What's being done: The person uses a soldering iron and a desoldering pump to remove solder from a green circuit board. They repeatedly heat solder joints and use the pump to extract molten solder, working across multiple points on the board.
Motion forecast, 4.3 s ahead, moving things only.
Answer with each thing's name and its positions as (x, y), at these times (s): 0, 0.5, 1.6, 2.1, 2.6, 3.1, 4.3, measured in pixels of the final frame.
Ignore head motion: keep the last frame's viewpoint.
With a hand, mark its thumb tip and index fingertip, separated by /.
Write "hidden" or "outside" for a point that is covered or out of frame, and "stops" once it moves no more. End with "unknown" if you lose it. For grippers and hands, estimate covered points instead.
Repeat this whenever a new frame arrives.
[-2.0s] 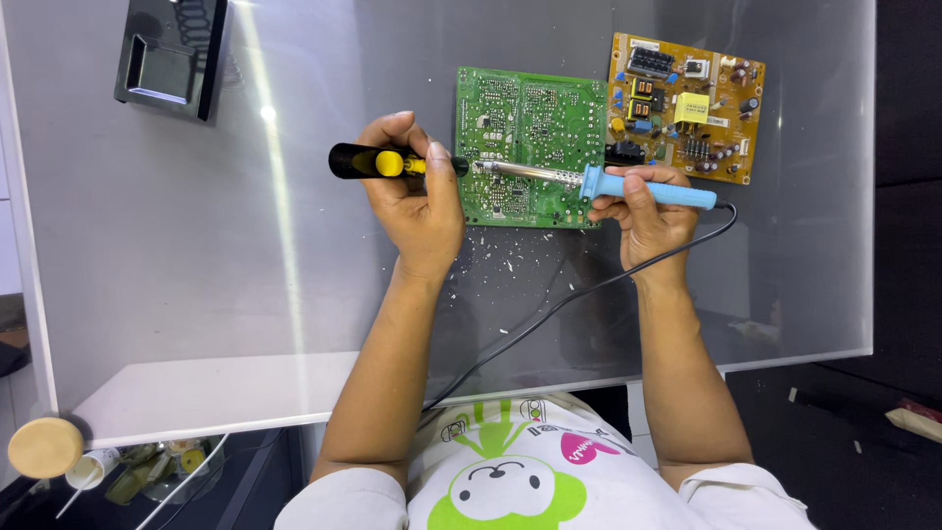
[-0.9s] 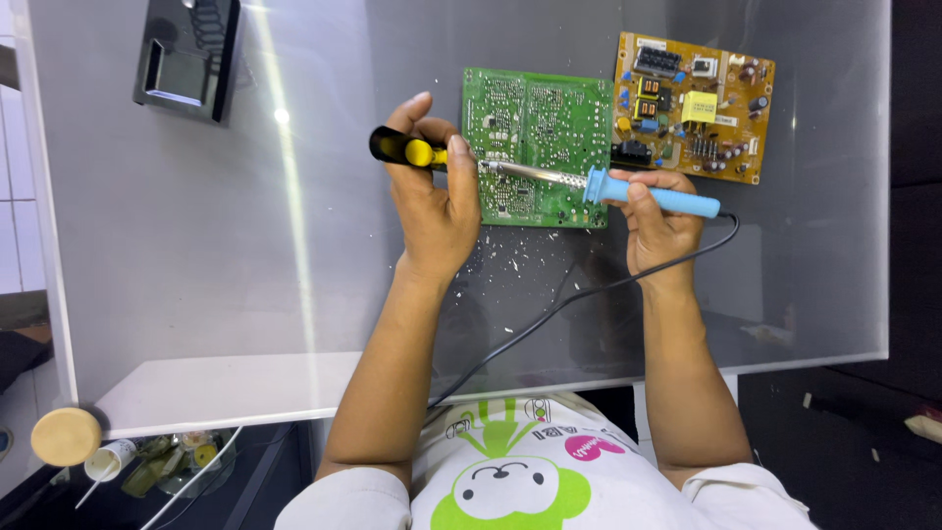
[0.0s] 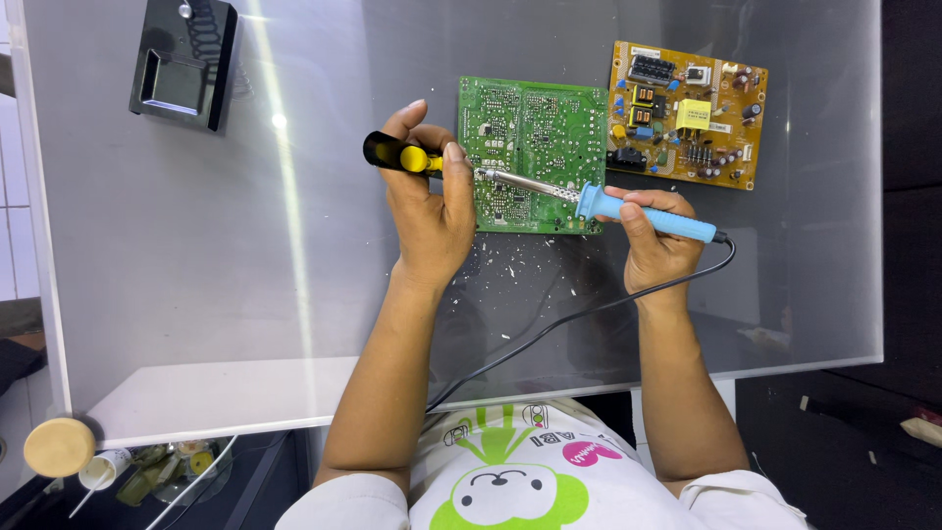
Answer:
blue-handled soldering iron: (598, 203) (592, 193) (647, 191) (651, 191) (615, 185) (619, 181) (715, 197)
black and yellow desoldering pump: (428, 162) (433, 161) (449, 141) (387, 205) (355, 185) (390, 174) (427, 148)
left hand: (446, 147)/(419, 112) (452, 152)/(423, 112) (470, 135)/(443, 85) (260, 204)/(390, 221) (333, 171)/(326, 123) (403, 159)/(386, 139) (439, 128)/(445, 106)
right hand: (622, 199)/(629, 200) (605, 193)/(614, 189) (676, 200)/(687, 195) (692, 193)/(690, 191) (653, 179)/(652, 177) (662, 173)/(658, 174) (765, 206)/(749, 200)

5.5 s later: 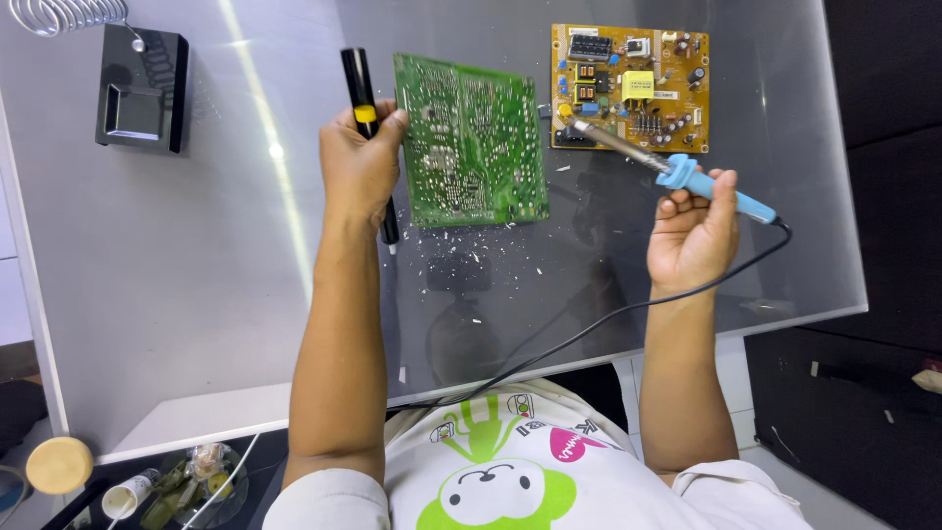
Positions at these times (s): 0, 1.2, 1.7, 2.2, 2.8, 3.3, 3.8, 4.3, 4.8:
blue-handled soldering iron: (681, 174) (623, 168) (623, 166) (609, 173) (599, 194) (639, 187) (635, 192) (625, 196) (624, 193)
black and yellow desoldering pump: (371, 147) (376, 228) (374, 226) (366, 149) (404, 146) (446, 145) (367, 186) (366, 188) (427, 233)
left hand: (403, 113)/(399, 106) (436, 239)/(394, 162) (433, 236)/(391, 160) (381, 130)/(326, 98) (423, 126)/(368, 95) (465, 132)/(429, 86) (312, 171)/(410, 200) (361, 169)/(382, 136) (478, 242)/(456, 168)
right hand: (731, 177)/(714, 179) (668, 155)/(658, 158) (664, 150)/(659, 153) (639, 165)/(646, 163) (620, 195)/(630, 192) (675, 188)/(679, 186) (674, 192)/(676, 193) (662, 195)/(664, 194) (662, 191)/(663, 191)

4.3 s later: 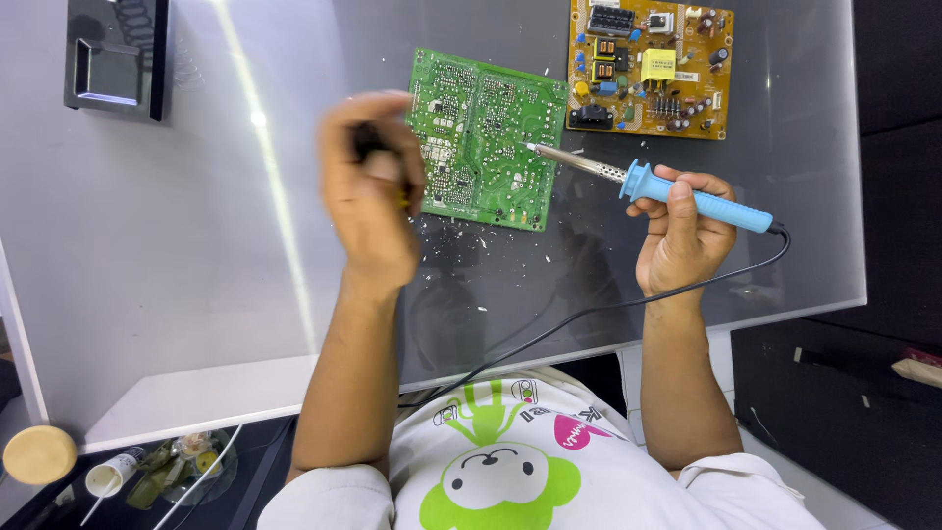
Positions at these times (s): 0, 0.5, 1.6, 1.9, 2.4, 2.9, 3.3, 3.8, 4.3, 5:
black and yellow desoldering pump: (384, 169) (432, 216) (427, 199) (403, 96) (437, 106) (475, 109) (382, 126) (383, 128) (331, 163) (399, 120)
left hand: (379, 148)/(402, 111) (485, 226)/(465, 147) (489, 196)/(463, 139) (436, 83)/(361, 5) (459, 88)/(403, 37) (496, 98)/(462, 43) (402, 123)/(340, 74) (413, 123)/(363, 56) (295, 137)/(332, 119) (389, 106)/(392, 78)
right hand: (682, 182)/(683, 182) (682, 178)/(683, 178) (671, 174)/(678, 178) (662, 183)/(671, 179) (666, 178)/(676, 173) (696, 176)/(695, 176) (688, 182)/(687, 182) (685, 180)/(684, 178) (684, 179)/(682, 178) (680, 173)/(684, 170)

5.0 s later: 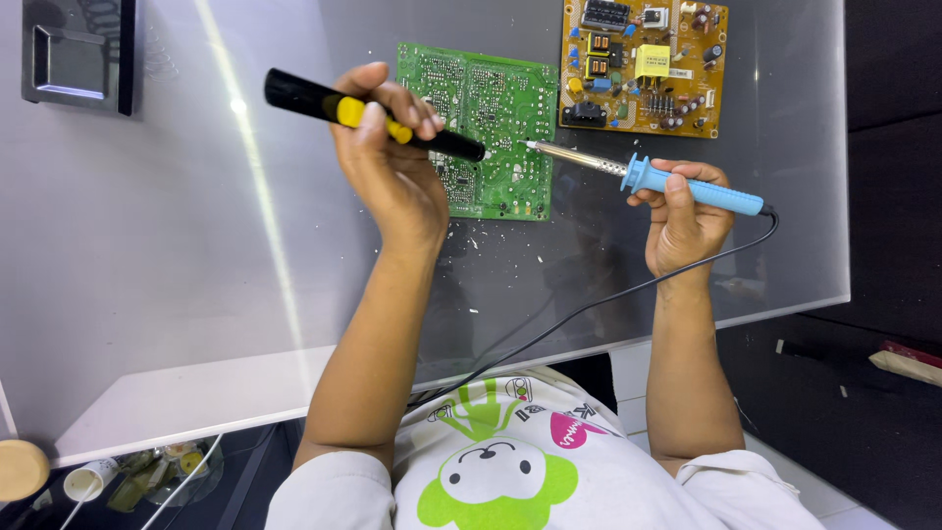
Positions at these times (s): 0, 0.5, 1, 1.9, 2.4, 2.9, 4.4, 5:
blue-handled soldering iron: (642, 175) (642, 174) (640, 175) (656, 193) (654, 194) (640, 181) stops
black and yellow desoldering pump: (389, 125) (430, 105) (447, 101) (378, 169) (340, 160) (401, 131) (465, 90) (480, 87)
left hand: (378, 111)/(380, 81) (432, 95)/(427, 60) (460, 93)/(450, 58) (290, 151)/(407, 165) (303, 133)/(317, 107) (421, 119)/(395, 89) (492, 78)/(449, 26) (506, 78)/(467, 23)
right hand: (674, 176)/(678, 173) (668, 177)/(675, 173) (669, 179)/(673, 174) (692, 196)/(695, 195) (688, 198)/(692, 196) (674, 186)/(677, 183) (673, 175)/(669, 176) (671, 178)/(668, 174)

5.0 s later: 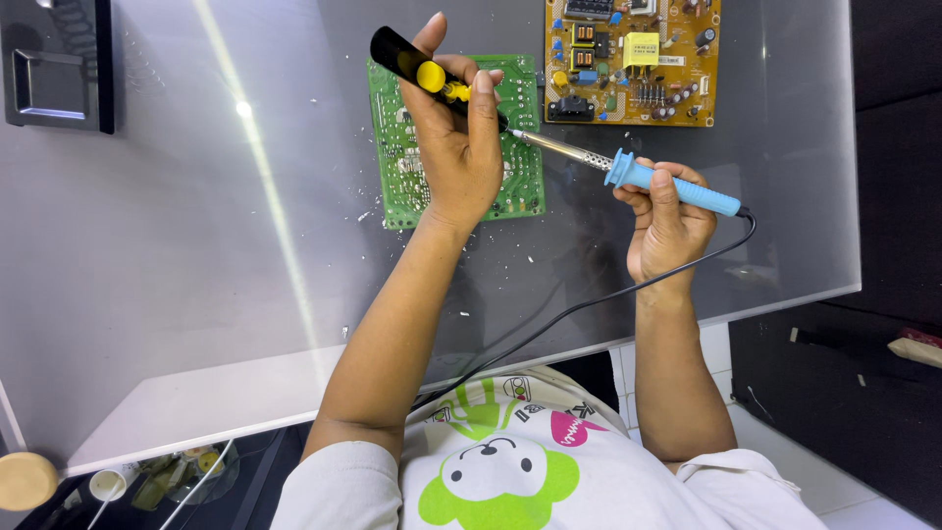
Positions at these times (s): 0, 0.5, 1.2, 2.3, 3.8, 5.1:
blue-handled soldering iron: (627, 171) (666, 176) (615, 191) (609, 184) (588, 181) (602, 200)
black and yellow desoldering pump: (452, 90) (466, 89) (281, 170) (335, 143) (401, 104) (246, 188)
left hand: (478, 79)/(434, 24) (492, 79)/(464, 27) (234, 147)/(271, 133) (336, 129)/(333, 113) (427, 92)/(396, 58) (200, 167)/(225, 158)
right hand: (661, 172)/(659, 168) (706, 183)/(702, 178) (651, 194)/(651, 189) (641, 189)/(644, 181) (609, 193)/(622, 180) (632, 208)/(640, 196)

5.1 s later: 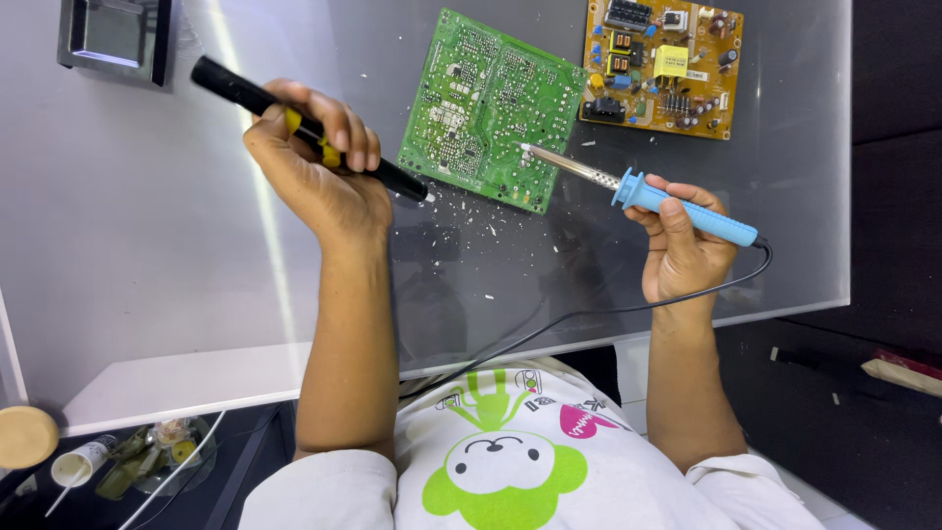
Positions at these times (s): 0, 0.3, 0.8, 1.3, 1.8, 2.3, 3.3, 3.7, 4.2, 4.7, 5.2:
blue-handled soldering iron: (636, 191) (646, 187) (634, 188) (616, 185) (589, 172) (583, 173) (550, 209) (544, 205) (569, 195) (579, 187) (575, 201)
black and yellow desoldering pump: (321, 138) (369, 144) (407, 222) (358, 120) (375, 134) (375, 133) (387, 121) stops
left hand: (282, 112)/(306, 106) (381, 92)/(370, 80) (438, 188)/(418, 162) (377, 107)/(335, 61) (390, 111)/(340, 64) (395, 111)/(341, 67) (406, 99)/(350, 51) stops
right hand: (666, 200)/(673, 190) (682, 196)/(681, 188) (666, 196)/(667, 190) (657, 187)/(650, 183) (633, 167)/(623, 167) (626, 169)/(620, 168) (558, 217)/(571, 211) (552, 216)/(561, 210) (590, 196)/(594, 191) (614, 184)/(602, 182) (602, 208)/(599, 198)

